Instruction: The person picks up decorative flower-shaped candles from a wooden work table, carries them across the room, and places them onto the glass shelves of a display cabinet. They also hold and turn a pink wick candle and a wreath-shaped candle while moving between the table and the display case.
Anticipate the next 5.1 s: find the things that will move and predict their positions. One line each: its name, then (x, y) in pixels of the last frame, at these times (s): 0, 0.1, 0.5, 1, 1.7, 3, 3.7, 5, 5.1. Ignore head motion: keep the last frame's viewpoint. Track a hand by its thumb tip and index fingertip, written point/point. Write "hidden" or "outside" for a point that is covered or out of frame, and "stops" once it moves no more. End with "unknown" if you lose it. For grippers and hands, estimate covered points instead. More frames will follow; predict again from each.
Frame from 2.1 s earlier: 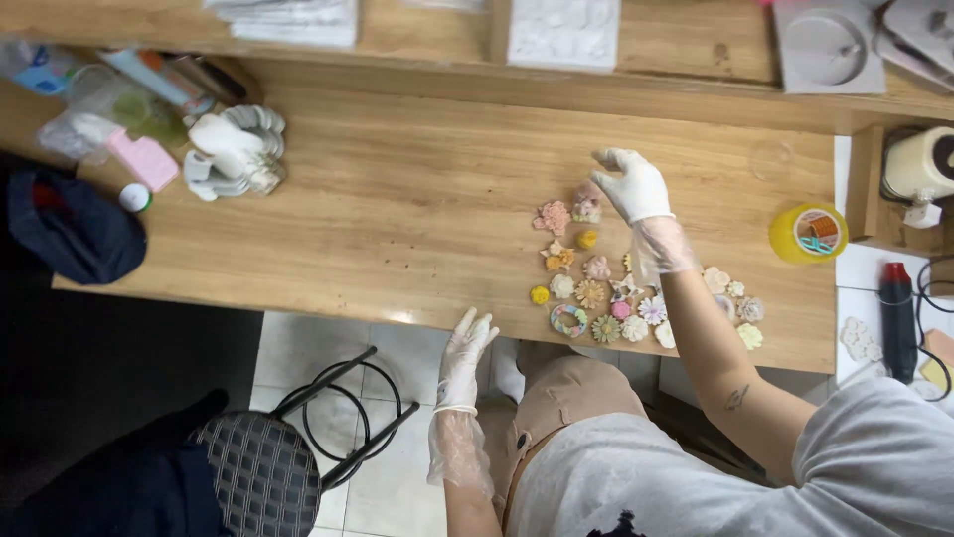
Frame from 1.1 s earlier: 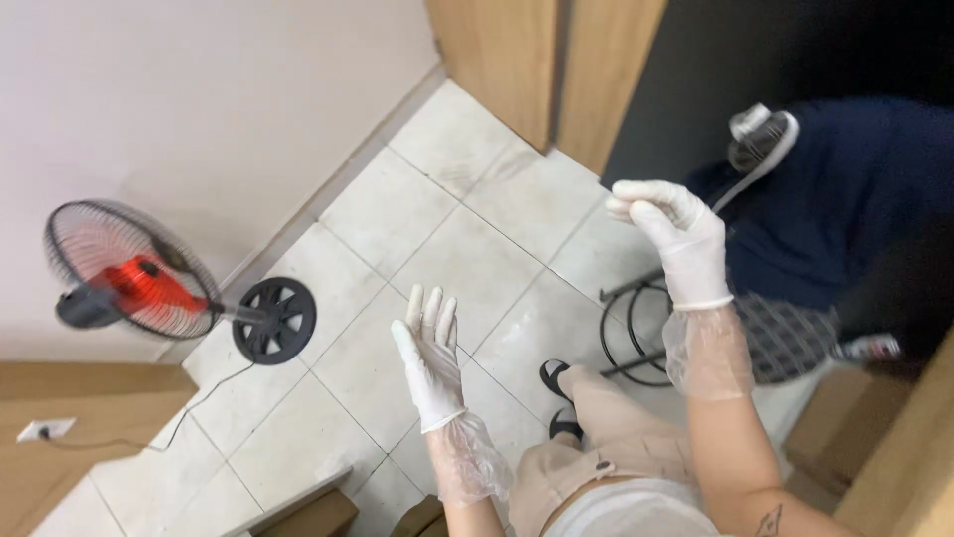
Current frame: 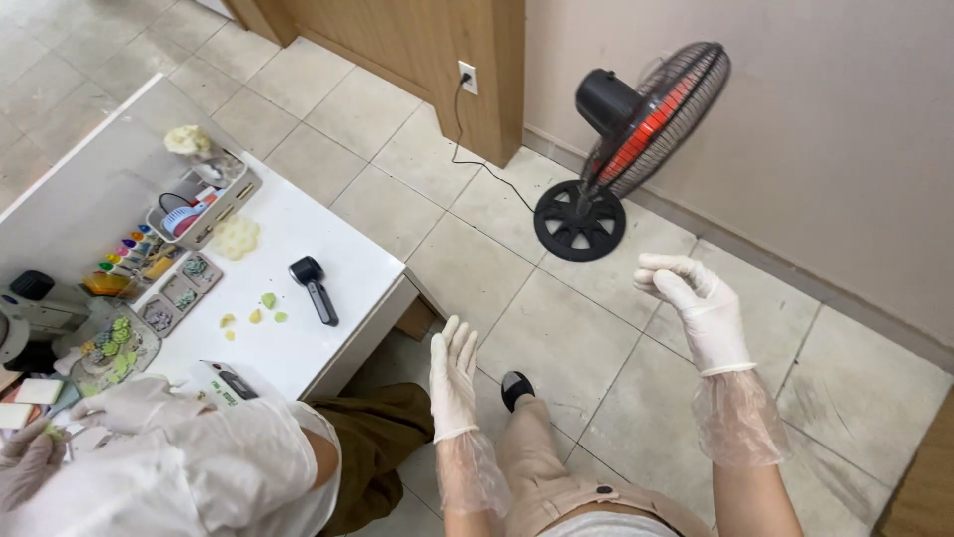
left hand: (433, 340)/(454, 320) (418, 285)/(443, 269) (407, 181)/(426, 179) (363, 83)/(383, 82) outside/(196, 5) outside outside outside outside
right hand: (661, 274)/(651, 262) (623, 208)/(613, 200) (485, 106)/(477, 105) outside outside outside outside outside outside

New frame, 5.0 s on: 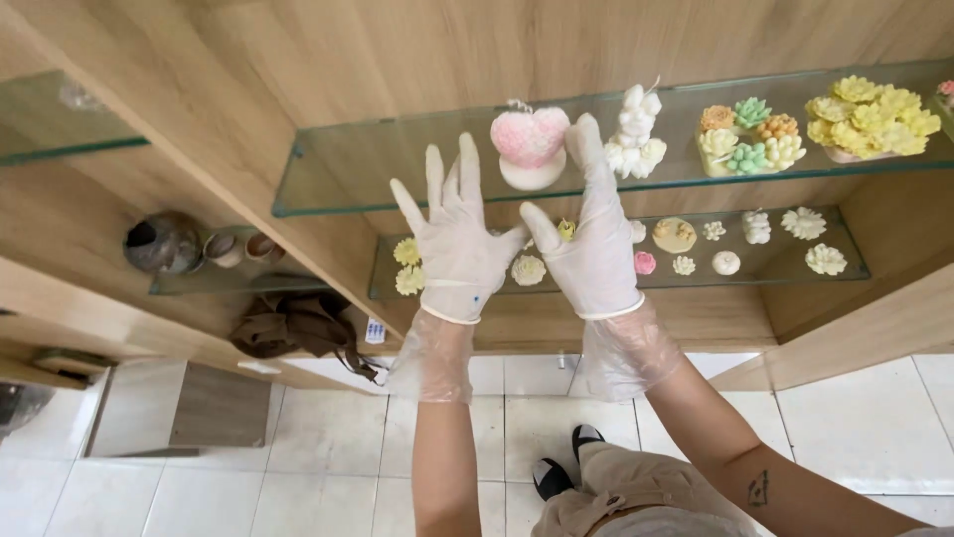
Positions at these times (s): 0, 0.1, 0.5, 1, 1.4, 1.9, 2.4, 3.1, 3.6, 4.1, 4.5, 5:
pink heart candle on white base: (531, 145) (531, 145) (526, 141) (520, 170) (639, 210) outside outside hidden hidden hidden hidden hidden
left hand: (535, 231)/(459, 136) (527, 221)/(457, 124) (521, 185)/(498, 99) (553, 222)/(523, 170) (674, 276)/(646, 197) outside outside unknown
right hand: (525, 212)/(592, 122) (519, 203)/(589, 108) (509, 190)/(571, 104) (509, 229)/(563, 144) (625, 294)/(718, 186) outside outside unknown

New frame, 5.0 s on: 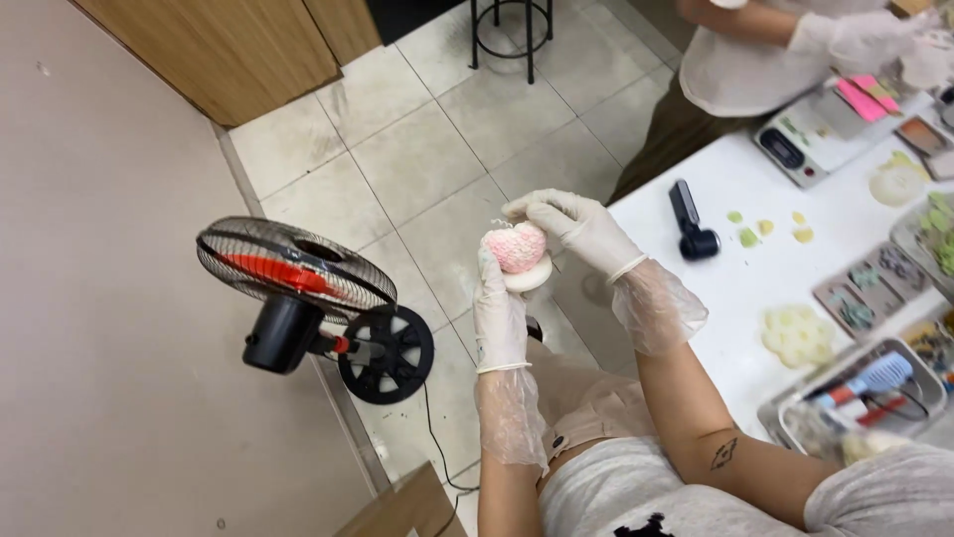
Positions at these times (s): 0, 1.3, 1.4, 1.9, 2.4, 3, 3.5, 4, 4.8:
pink heart candle on white base: (517, 254) outside outside outside outside outside outside outside outside
left hand: (481, 254)/(504, 235) outside outside outside outside outside outside outside outside
right hand: (530, 209)/(513, 213) outside outside outside outside outside outside outside outside

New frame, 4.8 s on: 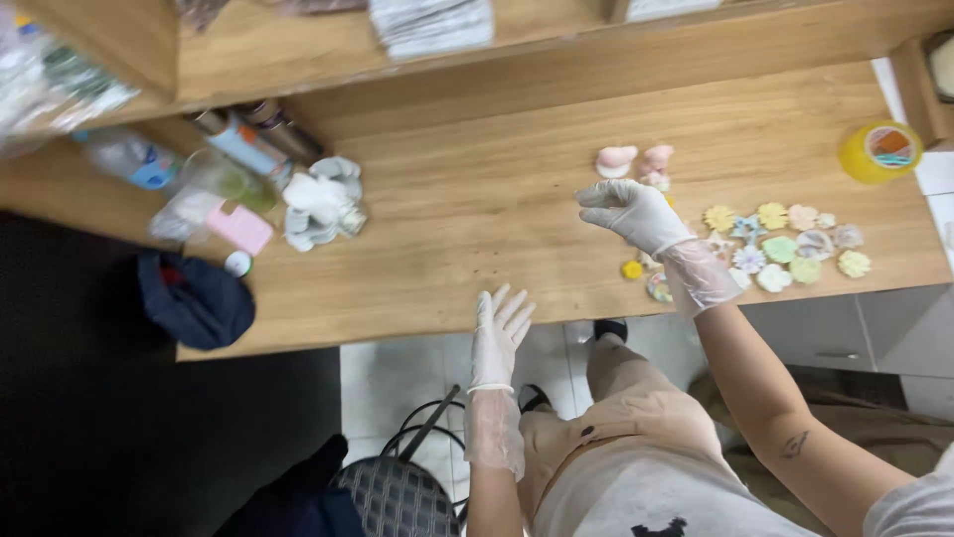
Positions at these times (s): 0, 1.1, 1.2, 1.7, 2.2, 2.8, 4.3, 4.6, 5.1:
left hand: (479, 297)/(506, 286) outside outside outside outside outside unknown
right hand: (583, 219)/(581, 201) (249, 447)/(234, 456) (246, 521)/(232, 534) outside outside outside unknown

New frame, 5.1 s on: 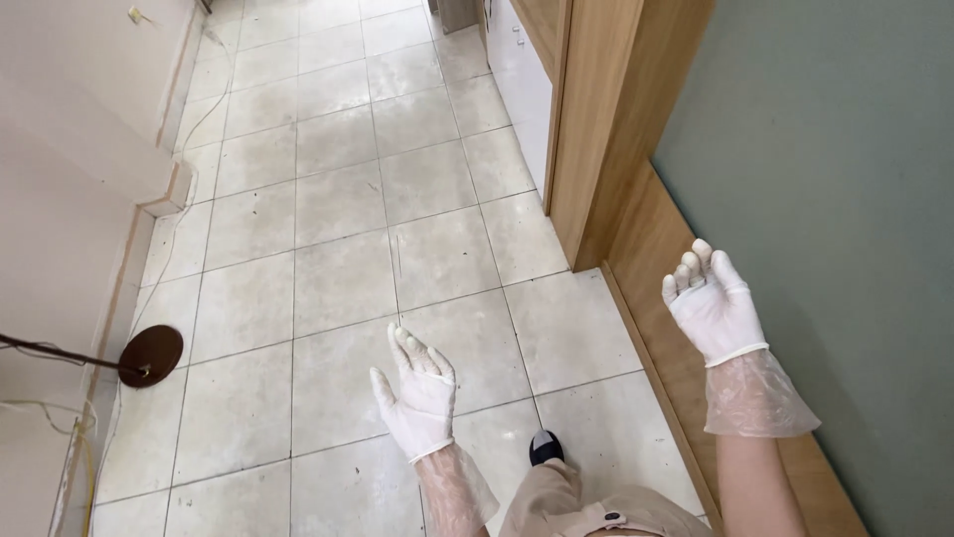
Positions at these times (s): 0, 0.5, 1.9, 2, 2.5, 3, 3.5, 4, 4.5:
left hand: (369, 372)/(385, 333) (349, 189)/(360, 162) outside outside outside outside outside outside outside
right hand: (717, 254)/(701, 250) (573, 126)/(563, 124) outside outside outside outside outside outside outside

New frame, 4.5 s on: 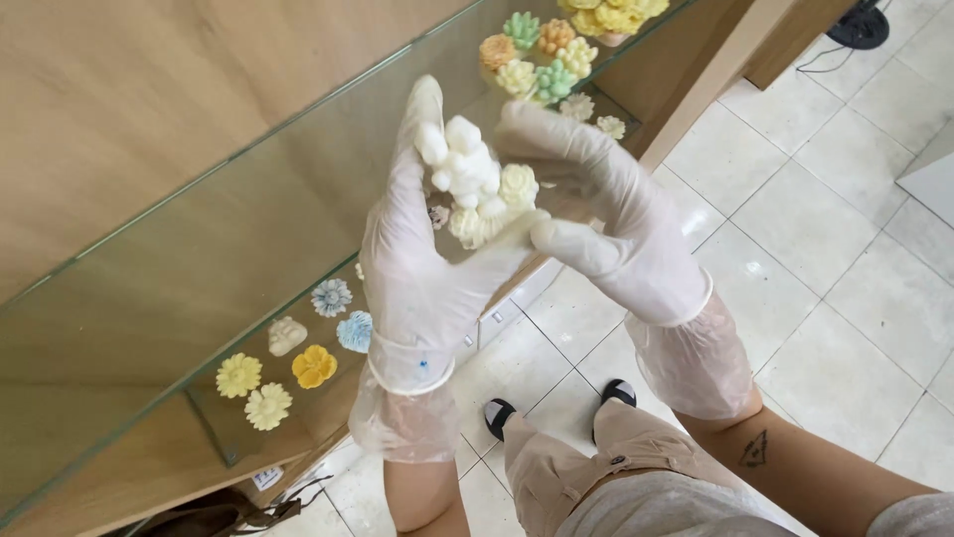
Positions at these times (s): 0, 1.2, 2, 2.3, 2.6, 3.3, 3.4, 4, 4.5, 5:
white bunny candle with flower base: (477, 182) outside outside outside outside outside outside outside outside outside
left hand: (554, 227)/(424, 104) outside outside outside outside outside outside outside outside outside
right hand: (531, 228)/(540, 113) outside outside outside outside outside outside outside outside outside

